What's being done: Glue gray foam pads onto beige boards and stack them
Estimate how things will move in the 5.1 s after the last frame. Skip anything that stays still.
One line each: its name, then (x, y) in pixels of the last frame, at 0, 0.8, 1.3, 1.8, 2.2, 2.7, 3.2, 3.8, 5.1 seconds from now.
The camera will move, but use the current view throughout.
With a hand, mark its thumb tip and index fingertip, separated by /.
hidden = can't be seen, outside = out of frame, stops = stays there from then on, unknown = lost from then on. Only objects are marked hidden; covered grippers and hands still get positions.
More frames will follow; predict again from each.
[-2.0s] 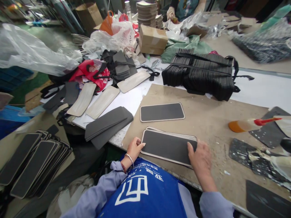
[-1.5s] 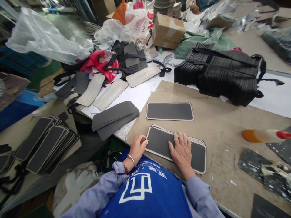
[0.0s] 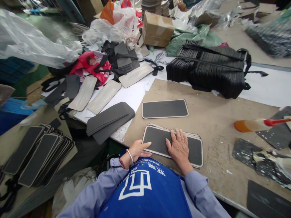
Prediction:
left hand: (152, 142)/(150, 143) (150, 144)/(150, 143) (150, 143)/(149, 145) (148, 134)/(148, 138) (147, 134)/(148, 139) (146, 135)/(143, 141) stops
right hand: (168, 139)/(172, 131) (168, 139)/(172, 131) (168, 139)/(173, 130) (167, 139)/(172, 131) (167, 139)/(172, 131) (167, 139)/(172, 131) (167, 139)/(172, 131) (200, 149)/(203, 153) (200, 148)/(202, 154)

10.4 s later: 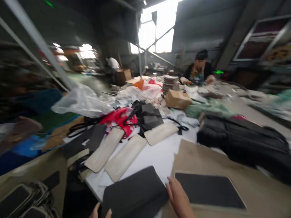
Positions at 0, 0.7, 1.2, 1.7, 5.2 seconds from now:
beige board with gray pad: (208, 191) (201, 192) (202, 180) stops
gray foam pad: (133, 194) (133, 194) (133, 194) hidden outside
right hand: (167, 182)/(164, 178) (246, 204)/(243, 202) unknown

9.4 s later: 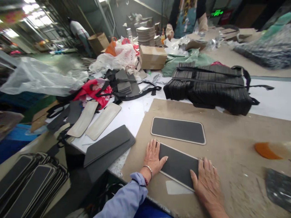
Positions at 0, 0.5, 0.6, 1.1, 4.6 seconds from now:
left hand: (164, 157)/(158, 142) (115, 140)/(114, 135) (94, 139)/(93, 138) (89, 139)/(89, 139) unknown
right hand: (191, 171)/(199, 159) (181, 155)/(185, 146) (164, 148)/(166, 142) (120, 111)/(121, 109) unknown

